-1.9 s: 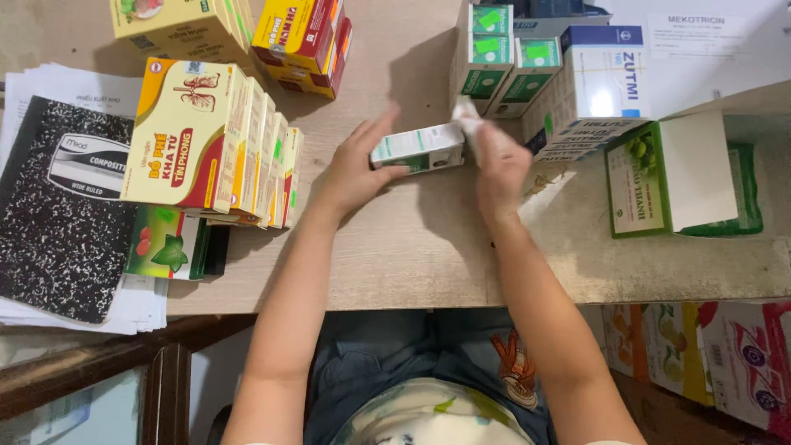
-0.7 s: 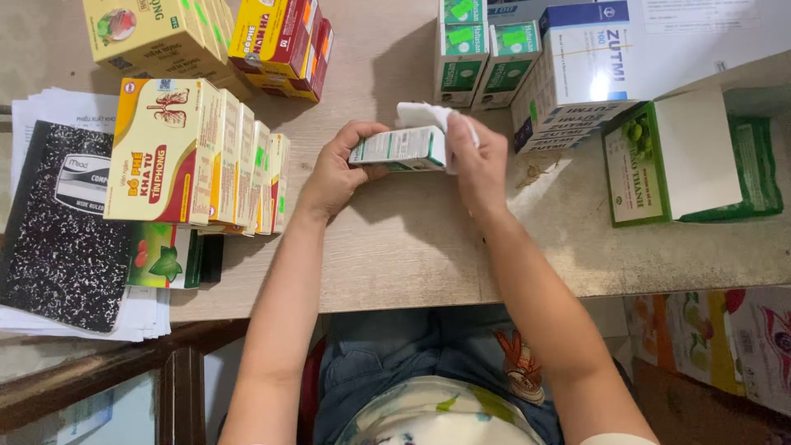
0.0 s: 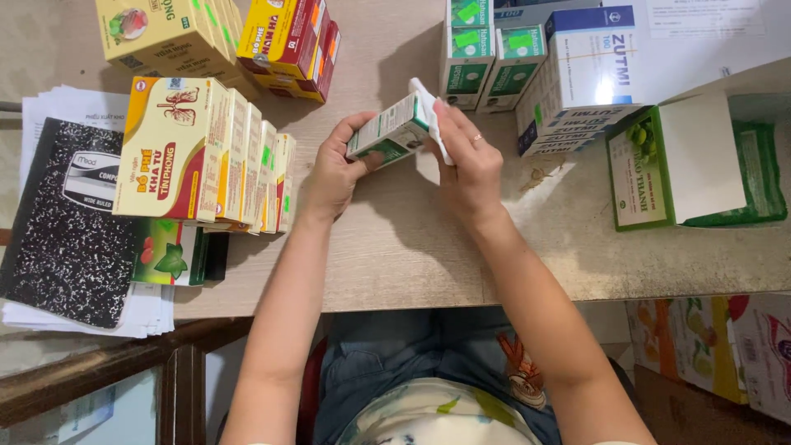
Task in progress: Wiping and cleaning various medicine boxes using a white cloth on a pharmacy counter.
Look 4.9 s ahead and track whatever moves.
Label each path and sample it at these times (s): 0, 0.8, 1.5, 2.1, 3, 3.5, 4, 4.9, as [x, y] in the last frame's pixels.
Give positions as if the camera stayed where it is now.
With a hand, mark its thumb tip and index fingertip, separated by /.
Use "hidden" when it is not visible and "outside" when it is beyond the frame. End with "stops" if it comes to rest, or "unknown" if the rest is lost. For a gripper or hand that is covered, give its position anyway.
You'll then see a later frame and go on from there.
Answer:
white cloth: [430, 117] [470, 111] [466, 109] [466, 112] [449, 125] [445, 133] [424, 139] [437, 138]
green and white Hatusan box: [392, 132] [379, 109] [346, 90] [338, 120] [328, 101] [317, 113] stops
left hand: [385, 160]/[376, 118] [345, 122]/[374, 120] [336, 124]/[324, 87] [364, 125]/[279, 96] [371, 121]/[357, 87] [422, 149]/[392, 96] [390, 129]/[384, 108] [407, 141]/[409, 122]
right hand: [431, 137]/[436, 103] [513, 103]/[469, 88] [491, 114]/[474, 98] [490, 116]/[474, 100] [479, 119]/[449, 104] [481, 115]/[445, 107] [467, 117]/[441, 100] [479, 107]/[445, 109]

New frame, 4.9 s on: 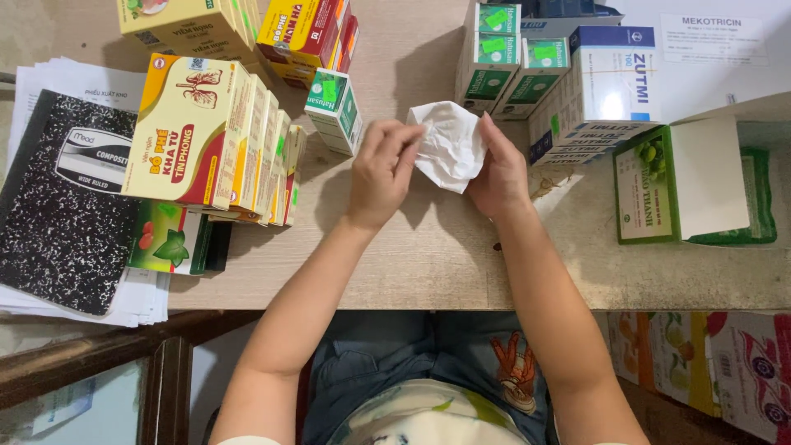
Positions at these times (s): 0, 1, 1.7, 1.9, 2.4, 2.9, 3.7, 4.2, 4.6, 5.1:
white cloth: [446, 145] [433, 155] [428, 147] [426, 149] [429, 147] [425, 144] [424, 147] [431, 147] [426, 149] [441, 160]
left hand: [418, 145]/[422, 126] [410, 149]/[409, 128] [399, 138]/[389, 92] [396, 136]/[401, 104] [423, 163]/[409, 97] [406, 163]/[385, 90] [406, 148]/[396, 96] [407, 152]/[393, 115] [413, 152]/[391, 101] [416, 167]/[437, 141]
right hand: [489, 117]/[455, 116] [449, 142]/[452, 140] [463, 182]/[441, 128] [461, 188]/[436, 124] [457, 145]/[446, 129] [448, 157]/[438, 138] [447, 150]/[445, 124] [460, 129]/[448, 126] [438, 145]/[445, 146] [446, 138]/[450, 149]

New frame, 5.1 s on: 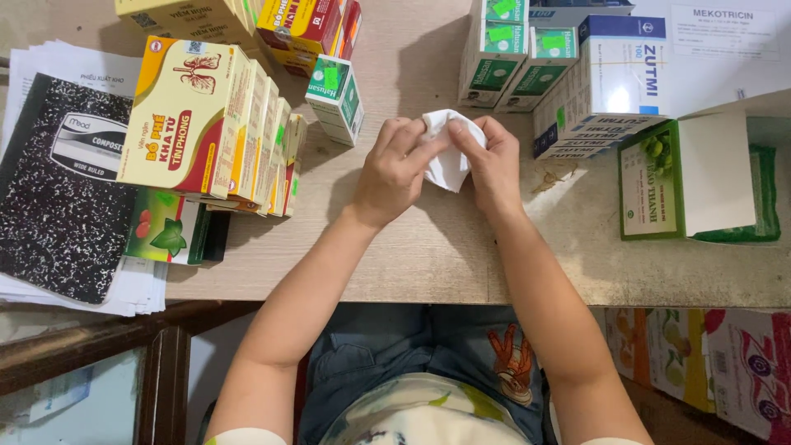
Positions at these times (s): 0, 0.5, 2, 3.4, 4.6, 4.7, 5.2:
white cloth: [450, 148] [460, 133] [446, 127] [438, 110] [429, 190] [446, 181] [442, 151]
green and white Hatusan box: [539, 67] [539, 67] [539, 67] [539, 67] [430, 80] [424, 96] [426, 131]
left hand: [425, 155]/[448, 128] [447, 160]/[470, 131] [427, 139]/[427, 129] [382, 126]/[439, 94] [440, 97]/[411, 53] [431, 117]/[406, 78] [445, 151]/[427, 105]
right hand: [456, 126]/[459, 138] [479, 114]/[468, 127] [482, 116]/[469, 96] [439, 140]/[443, 93] [436, 184]/[429, 173] [459, 172]/[450, 161] [436, 156]/[447, 131]

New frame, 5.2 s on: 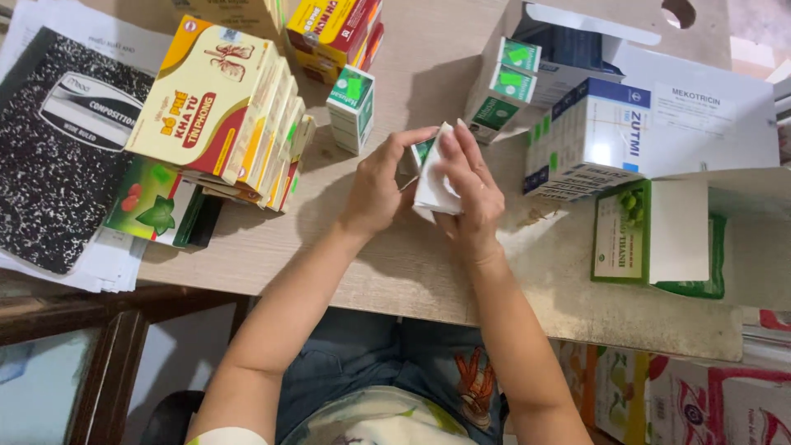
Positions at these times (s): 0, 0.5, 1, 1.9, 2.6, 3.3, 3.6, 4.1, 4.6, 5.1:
white cloth: [436, 177] [427, 182] [497, 175] [434, 180] [438, 193] [488, 156] [414, 184] [452, 157] [468, 143] [489, 149]
green and white Hatusan box: [423, 156] [415, 165] [430, 158] [413, 166] [420, 149] [418, 158] [404, 170] [420, 162] [423, 168] [426, 179]
left hand: [437, 177]/[428, 132] [427, 175]/[426, 138] [437, 180]/[428, 136] [435, 177]/[427, 139] [429, 168]/[416, 128] [419, 175]/[406, 130] [411, 188]/[400, 153] [418, 180]/[400, 150] [416, 179]/[395, 139] [416, 214]/[392, 145]
right hand: [430, 181]/[444, 160] [430, 173]/[422, 151] [492, 181]/[491, 158] [431, 174]/[430, 160] [442, 178]/[443, 163] [491, 155]/[495, 131] [418, 182]/[421, 147] [452, 160]/[459, 136] [478, 153]/[467, 141] [505, 156]/[487, 137]

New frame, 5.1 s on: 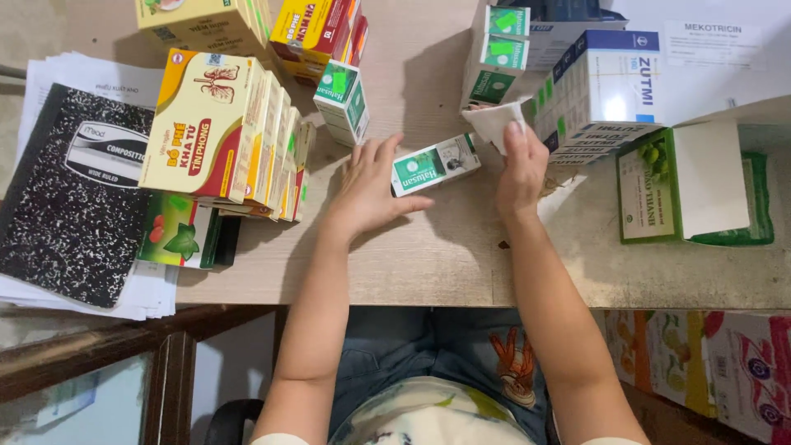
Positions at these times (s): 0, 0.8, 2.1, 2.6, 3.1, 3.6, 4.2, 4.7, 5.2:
white cloth: [494, 124] [476, 130] [496, 122] [462, 132] [451, 138] [453, 141] [457, 128] [506, 123] [404, 178]
left hand: [429, 201]/[397, 136] [418, 191]/[398, 111] [422, 172]/[404, 141] [427, 206]/[409, 155] [421, 200]/[414, 167] [421, 199]/[414, 167] [421, 197]/[417, 160] [429, 195]/[410, 147] [404, 199]/[396, 161]
right hand: [512, 129]/[491, 112] [435, 153]/[440, 127] [503, 132]/[495, 113] [457, 153]/[452, 126] [448, 162]/[436, 135] [453, 167]/[437, 145] [463, 141]/[461, 118] [544, 121]/[523, 107] [399, 211]/[391, 174]

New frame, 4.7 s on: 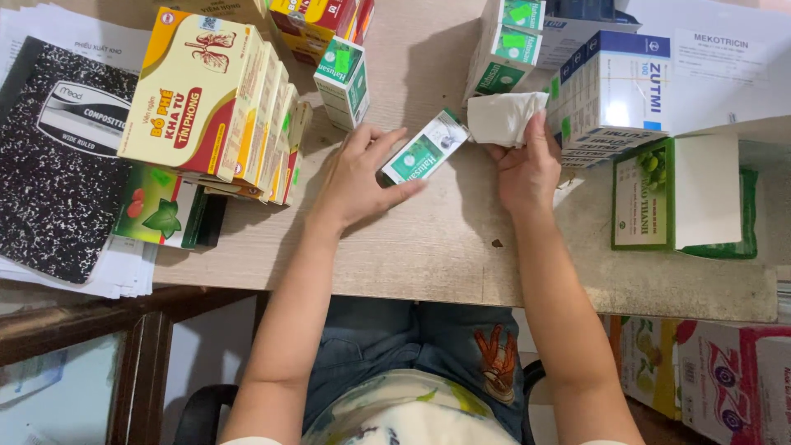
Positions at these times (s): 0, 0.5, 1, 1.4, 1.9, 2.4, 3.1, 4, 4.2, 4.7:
white cloth: [504, 117] [396, 169] [399, 173] [502, 122] [476, 145] [474, 166] [498, 130] [509, 131] [516, 130] [501, 128]
green and white Hatusan box: [425, 150] [431, 140] [429, 141] [429, 141] [423, 145] [427, 162] [421, 180] [309, 130] stops
left hand: [421, 188]/[405, 136] [395, 190]/[389, 149] [401, 197]/[394, 150] [406, 182]/[402, 129] [396, 187]/[410, 126] [395, 194]/[419, 132] [412, 199]/[414, 132] [406, 147]/[444, 101] [475, 102]/[467, 50] [484, 102]/[460, 45]
right hand: [544, 118]/[523, 102] [389, 202]/[383, 163] [408, 189]/[395, 167] [533, 122]/[515, 104] [537, 131]/[474, 134] [472, 175]/[447, 124] [523, 115]/[487, 115] [540, 114]/[494, 116] [541, 118]/[496, 117] [529, 114]/[505, 92]

